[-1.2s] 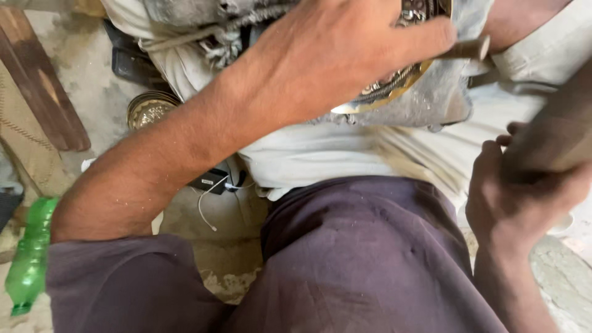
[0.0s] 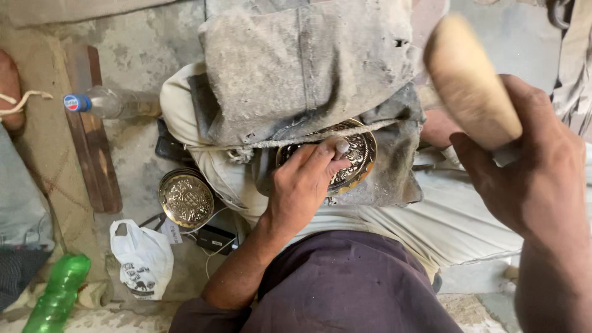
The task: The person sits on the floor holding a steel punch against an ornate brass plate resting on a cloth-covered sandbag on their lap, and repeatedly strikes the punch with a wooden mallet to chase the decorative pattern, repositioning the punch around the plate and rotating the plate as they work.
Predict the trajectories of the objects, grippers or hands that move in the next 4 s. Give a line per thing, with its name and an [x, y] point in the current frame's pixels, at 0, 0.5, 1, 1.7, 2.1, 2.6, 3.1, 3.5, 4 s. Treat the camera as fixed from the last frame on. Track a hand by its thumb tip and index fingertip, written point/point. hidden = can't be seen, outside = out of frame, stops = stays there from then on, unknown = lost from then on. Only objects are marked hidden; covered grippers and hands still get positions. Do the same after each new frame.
steel punch: [339, 149] [351, 141] [362, 148] [371, 159] [376, 167] [374, 186] [284, 151] [362, 147] [359, 152]
wooden mallet: [474, 88] [429, 122] [514, 123] [468, 156] [490, 178] [419, 186] [399, 106] [481, 109] [428, 126]
ornate brass plate: [350, 159] [350, 159] [350, 159] [350, 159] [350, 159] [350, 159] [342, 159] [370, 161] [370, 161]
left hand: [344, 161]/[339, 133] [347, 161]/[345, 138] [345, 165]/[355, 141] [339, 164]/[361, 150] [339, 165]/[367, 155] [343, 176]/[364, 171] [304, 172]/[293, 152] [371, 166]/[363, 139] [371, 164]/[363, 137]
right hand: [459, 137]/[499, 89] [491, 153]/[489, 106] [473, 159]/[469, 140] [465, 172]/[482, 159] [443, 190]/[472, 171] [430, 215]/[443, 191] [390, 129]/[411, 106] [449, 135]/[477, 102] [464, 148]/[487, 125]

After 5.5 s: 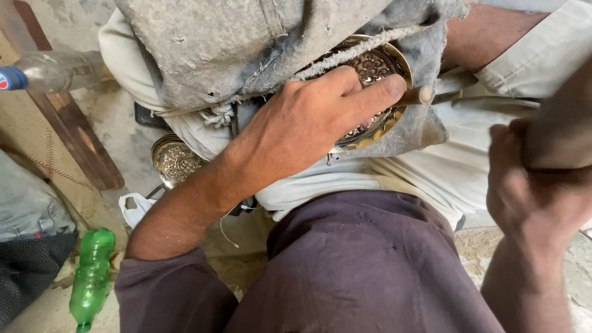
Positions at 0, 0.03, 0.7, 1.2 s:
steel punch: [413, 96] [414, 97] [264, 99] [211, 88]
wooden mallet: [562, 120] [559, 125] [554, 137] [435, 2]
ornate brass plate: [368, 79] [368, 79] [368, 79] [308, 100]
left hand: [361, 105]/[400, 80] [360, 105]/[400, 80] [289, 118]/[272, 88] [234, 102]/[207, 91]
right hand: [501, 130]/[512, 125] [501, 133]/[514, 127] [467, 175]/[499, 158] [394, 105]/[414, 48]

